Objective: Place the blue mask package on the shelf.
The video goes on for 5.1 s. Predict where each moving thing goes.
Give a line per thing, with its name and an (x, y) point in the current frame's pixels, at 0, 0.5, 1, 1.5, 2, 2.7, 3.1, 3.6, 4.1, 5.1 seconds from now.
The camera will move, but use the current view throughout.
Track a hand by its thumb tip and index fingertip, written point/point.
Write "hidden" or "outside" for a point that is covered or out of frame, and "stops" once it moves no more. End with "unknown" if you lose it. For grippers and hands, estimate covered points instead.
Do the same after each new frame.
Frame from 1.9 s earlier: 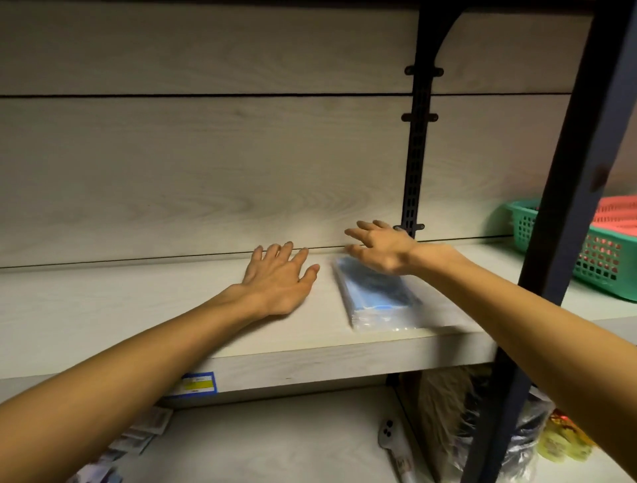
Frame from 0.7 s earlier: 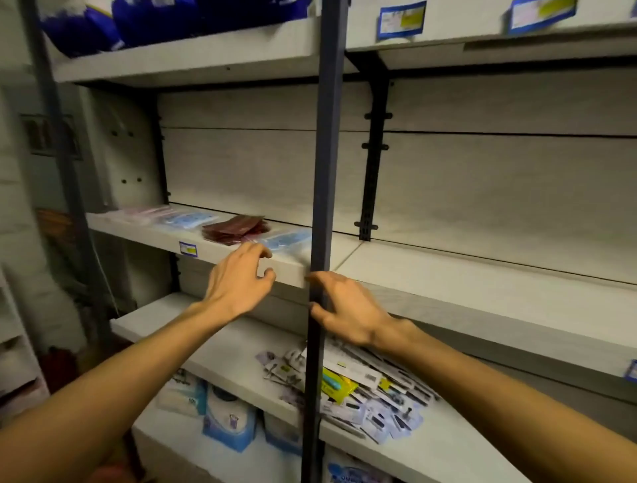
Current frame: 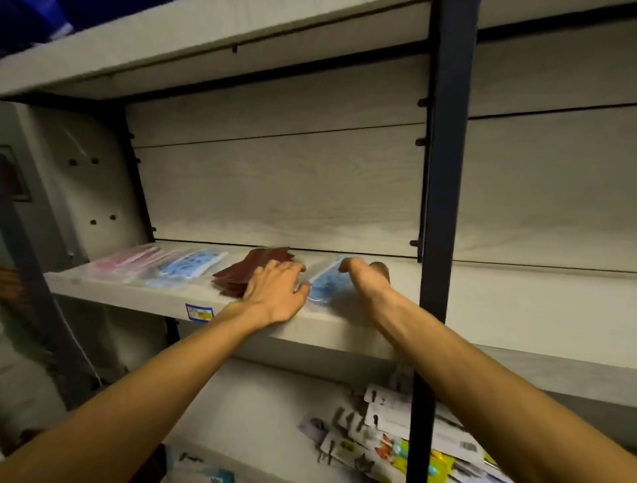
blue patterned mask packages: (332, 281) (331, 273) (327, 231) outside outside outside outside outside outside outside
left hand: (307, 281)/(304, 265) (310, 287)/(309, 286) (307, 243)/(299, 228) (612, 313)/(592, 279) outside outside outside outside outside outside
right hand: (341, 267)/(359, 274) (329, 279)/(333, 281) (344, 278)/(337, 259) outside outside outside outside outside outside outside

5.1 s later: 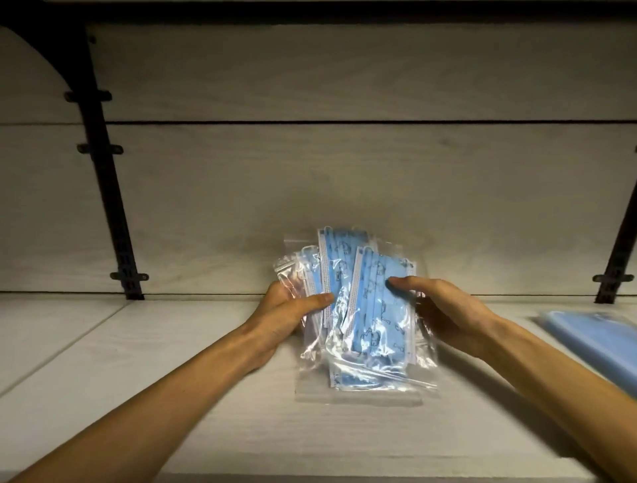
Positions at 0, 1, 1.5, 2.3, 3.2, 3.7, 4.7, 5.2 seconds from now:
blue patterned mask packages: (358, 311) (361, 310) (361, 306) (391, 298) (393, 331) (364, 334) (376, 312) (376, 311)
left hand: (336, 295)/(321, 293) (316, 279)/(306, 290) (314, 267)/(287, 286) (344, 309)/(354, 317) (312, 274)/(326, 283) (339, 332)/(342, 305) (348, 312)/(328, 280) (356, 319)/(338, 285)
right hand: (394, 285)/(384, 285) (397, 282)/(393, 291) (413, 273)/(416, 283) (428, 264)/(426, 269) (398, 307)/(406, 293) (349, 320)/(363, 271) (424, 307)/(422, 291) (423, 300)/(424, 287)

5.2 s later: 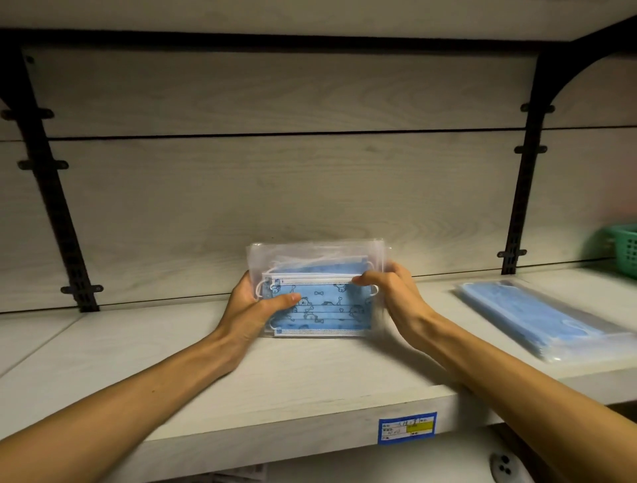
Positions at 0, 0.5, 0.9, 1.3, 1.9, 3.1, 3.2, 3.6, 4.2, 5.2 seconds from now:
blue patterned mask packages: (318, 294) (322, 300) (326, 302) (325, 304) (332, 294) (386, 314) (386, 320) (405, 332) (406, 338) (386, 336)
left hand: (300, 301)/(286, 276) (303, 309)/(284, 282) (291, 289)/(281, 279) (292, 288)/(284, 280) (296, 283)/(294, 272) (364, 310)/(351, 310) (362, 317)/(347, 317) (376, 322)/(359, 332) (372, 332)/(353, 340) (369, 310)/(355, 296)
right hand: (356, 280)/(359, 271) (358, 289)/(355, 277) (370, 291)/(365, 274) (369, 287)/(363, 281) (367, 247)/(371, 207) (408, 307)/(414, 307) (409, 307)/(418, 306) (429, 316)/(430, 315) (425, 320)/(446, 323) (401, 327)/(390, 304)

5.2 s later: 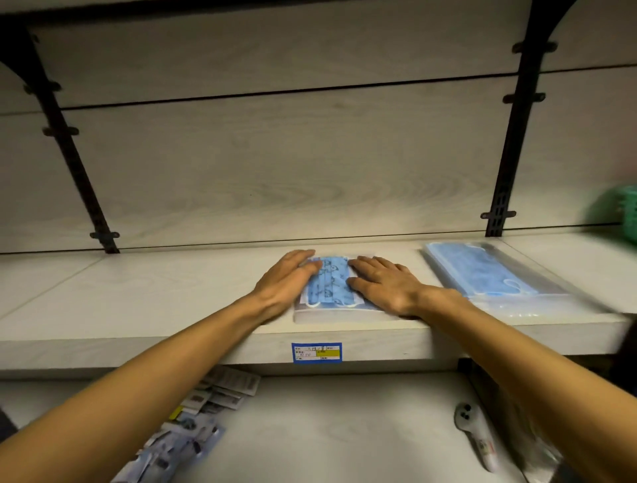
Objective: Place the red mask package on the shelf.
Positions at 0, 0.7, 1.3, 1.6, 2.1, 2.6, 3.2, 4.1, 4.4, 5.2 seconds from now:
red mask packages: hidden outside outside outside outside outside outside (105, 274) (164, 245) (174, 265)
left hand: (318, 261)/(315, 249) (28, 340)/(49, 296) outside outside outside outside outside (92, 270)/(112, 270) (144, 242)/(153, 246) (157, 259)/(171, 261)
right hand: (348, 277)/(349, 258) (84, 337)/(129, 280) outside outside outside outside outside (107, 284)/(122, 279) (190, 240)/(185, 236) (204, 223)/(205, 219)

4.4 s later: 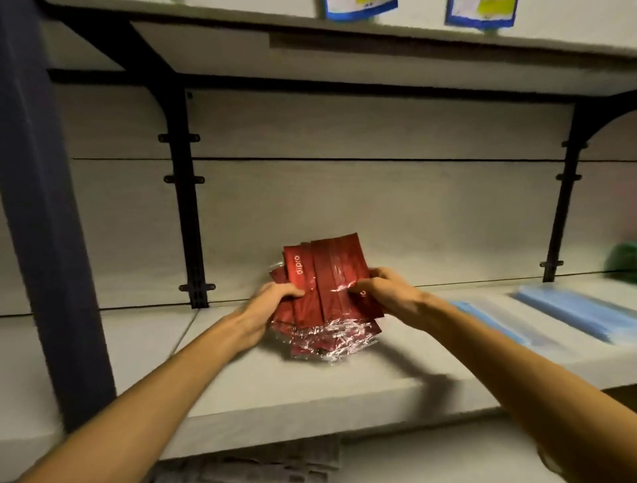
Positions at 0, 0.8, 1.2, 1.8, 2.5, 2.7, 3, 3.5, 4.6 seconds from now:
red mask packages: (324, 296) (322, 317) (325, 330) (324, 302) (328, 312) (328, 319) (331, 322) (331, 295) (334, 305)
left hand: (302, 293)/(305, 297) (308, 311)/(303, 313) (317, 308)/(311, 316) (303, 301)/(300, 294) (296, 295)/(297, 293) (295, 300)/(297, 300) (312, 302)/(309, 299) (290, 295)/(290, 291) (323, 307)/(310, 283)
right hand: (350, 290)/(346, 285) (351, 273)/(350, 269) (343, 299)/(344, 278) (364, 272)/(367, 278) (348, 280)/(353, 260) (342, 286)/(350, 256) (338, 305)/(348, 284) (373, 256)/(379, 266) (339, 284)/(338, 293)

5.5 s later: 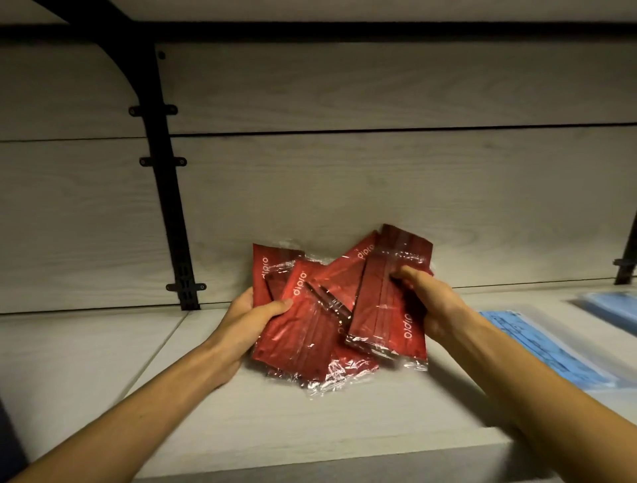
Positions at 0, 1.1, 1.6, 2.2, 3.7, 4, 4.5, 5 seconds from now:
red mask packages: (340, 309) (352, 316) (327, 341) (338, 328) (346, 316) (343, 328) (342, 324) (358, 314)
left hand: (293, 300)/(291, 286) (292, 320)/(296, 311) (285, 304)/(293, 323) (299, 304)/(315, 315) (299, 338)/(299, 308) (308, 332)/(315, 309) (307, 333)/(315, 312) (302, 335)/(306, 311)
right hand: (389, 274)/(385, 275) (398, 272)/(394, 264) (346, 327)/(328, 313) (366, 293)/(367, 283) (396, 305)/(392, 298) (371, 309)/(367, 314) (359, 299)/(358, 303) (417, 275)/(410, 280)

